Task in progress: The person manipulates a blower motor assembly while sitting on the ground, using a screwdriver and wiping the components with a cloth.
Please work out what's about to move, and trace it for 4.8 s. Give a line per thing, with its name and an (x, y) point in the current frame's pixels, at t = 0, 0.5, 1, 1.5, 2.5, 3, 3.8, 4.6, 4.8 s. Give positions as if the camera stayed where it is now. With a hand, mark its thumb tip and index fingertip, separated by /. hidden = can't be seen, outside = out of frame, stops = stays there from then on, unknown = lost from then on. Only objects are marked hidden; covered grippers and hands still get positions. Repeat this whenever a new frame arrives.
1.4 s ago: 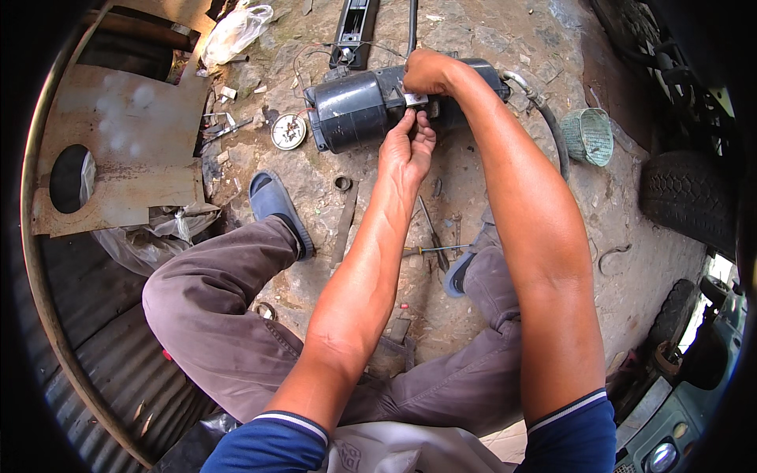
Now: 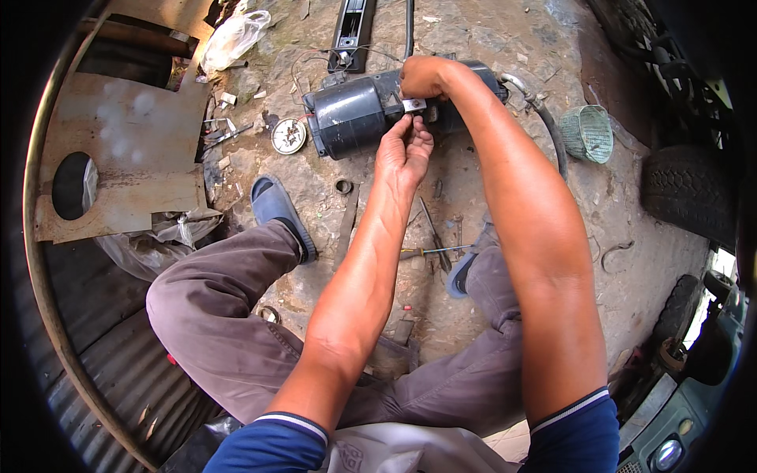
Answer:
black blower motor assembly: (397, 106) (399, 107) (399, 110) (399, 111) (403, 153) stops
yellow and black screwdriver: (421, 252) (421, 252) (421, 252) (421, 252) (421, 252) (444, 255) (428, 141) stops
left hand: (406, 115)/(411, 115) (409, 117)/(414, 118) (406, 121)/(411, 121) (409, 122)/(413, 122) (428, 199)/(431, 198) (426, 207)/(428, 206) (429, 200)/(435, 197) stops
right hand: (398, 96)/(416, 93) (402, 96)/(415, 91) (398, 104)/(414, 98) (410, 102)/(419, 98) (441, 262)/(443, 256) (411, 268)/(405, 259) (449, 123)/(457, 89) (441, 135)/(447, 104) (439, 136)/(445, 103)

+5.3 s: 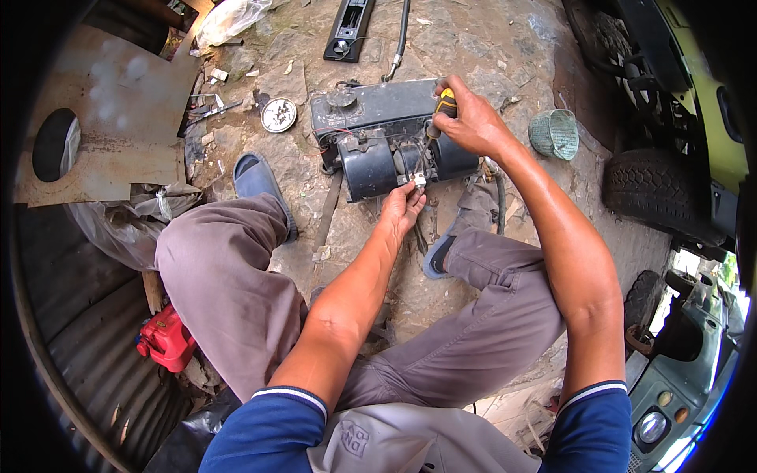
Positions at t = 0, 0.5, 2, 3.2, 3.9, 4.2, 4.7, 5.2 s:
right hand: (437, 116)/(444, 92) (437, 117)/(443, 93) (424, 118)/(438, 95) (423, 114)/(431, 100) (424, 112)/(436, 97) (421, 114)/(433, 96) (416, 116)/(428, 96) (427, 123)/(434, 104)

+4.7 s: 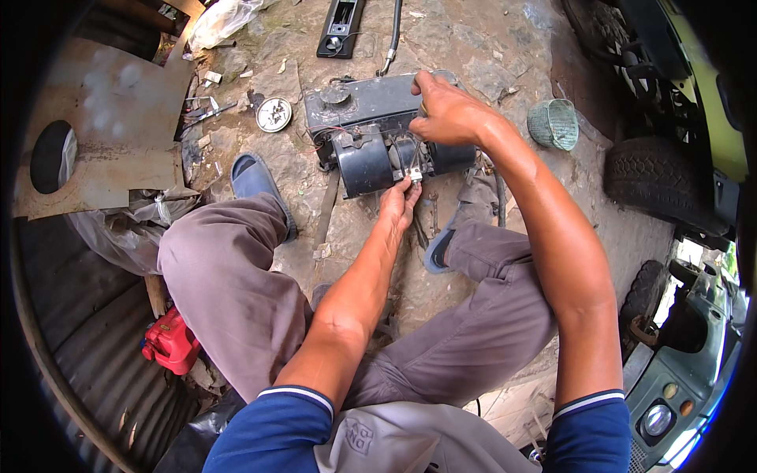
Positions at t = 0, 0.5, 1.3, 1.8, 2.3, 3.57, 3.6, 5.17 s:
yellow and black screwdriver: (422, 121) (429, 118) (413, 122) (425, 125) (424, 121) (425, 131) (427, 131) (437, 239)
left hand: (406, 177)/(410, 176) (406, 177)/(410, 177) (405, 185)/(411, 182) (409, 185)/(413, 182) (407, 183)/(411, 180) (396, 184)/(401, 181) (395, 184)/(401, 181) (233, 71)/(242, 56)
right hand: (409, 110)/(420, 89) (420, 116)/(427, 97) (413, 118)/(426, 106) (437, 117)/(454, 99) (431, 114)/(442, 94) (425, 114)/(438, 97) (423, 116)/(436, 97) (443, 227)/(453, 211)

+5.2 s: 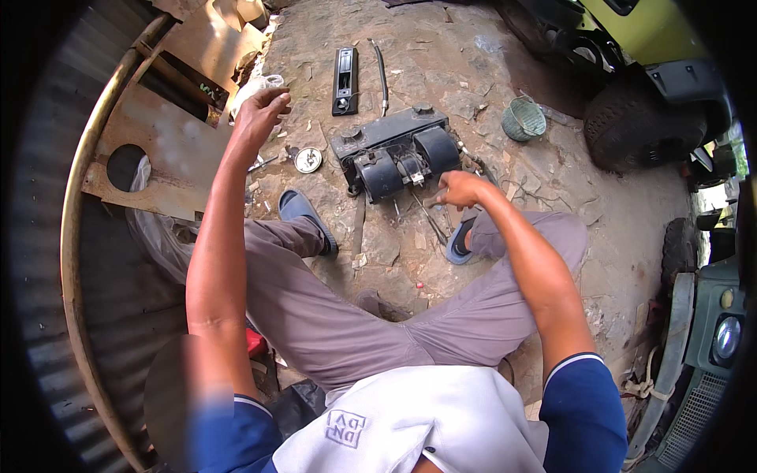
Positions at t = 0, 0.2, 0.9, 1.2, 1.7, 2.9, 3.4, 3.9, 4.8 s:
black blower motor assembly: (396, 151) (396, 151) (396, 151) (396, 151) (391, 149) (391, 156) (390, 154) (393, 150) (411, 146)
yellow and black screwdriver: (435, 201) (427, 232) (407, 238) (411, 249) (408, 229) stops
left hand: (289, 101)/(290, 98) (287, 126)/(283, 121) (295, 138)/(290, 132) (302, 136)/(298, 128) (302, 136)/(296, 131) (329, 133)/(324, 126) (334, 121)/(327, 118) (389, 127)/(371, 115) (383, 109)/(360, 123)
right hand: (441, 198)/(447, 189) (428, 228)/(435, 228) (412, 252)/(417, 245) (416, 246)/(422, 243) (375, 164)/(382, 168) (408, 172)/(409, 180) (407, 171)/(409, 178) (405, 172)/(403, 176) (430, 145)/(428, 152)

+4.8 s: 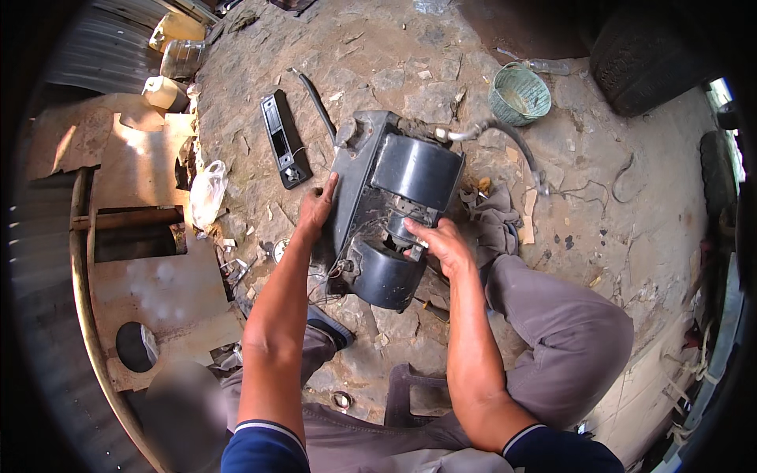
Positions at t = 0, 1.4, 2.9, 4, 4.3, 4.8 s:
black blower motor assembly: (388, 208) (369, 222) (379, 229) (371, 234) (370, 233) (370, 226)
grey cloth rag: (493, 220) (493, 220) (493, 220) (543, 194) (431, 177) (419, 223)
left hand: (335, 176)/(322, 191) (382, 249)/(414, 239) (326, 260)/(306, 205) (335, 257)/(311, 204) (332, 259)/(309, 206) (331, 253)/(308, 200)
right hand: (407, 221)/(409, 221) (365, 214)/(352, 197) (527, 196)/(533, 198) (586, 131)/(577, 114) (427, 126)/(429, 118) (444, 232)/(429, 215)

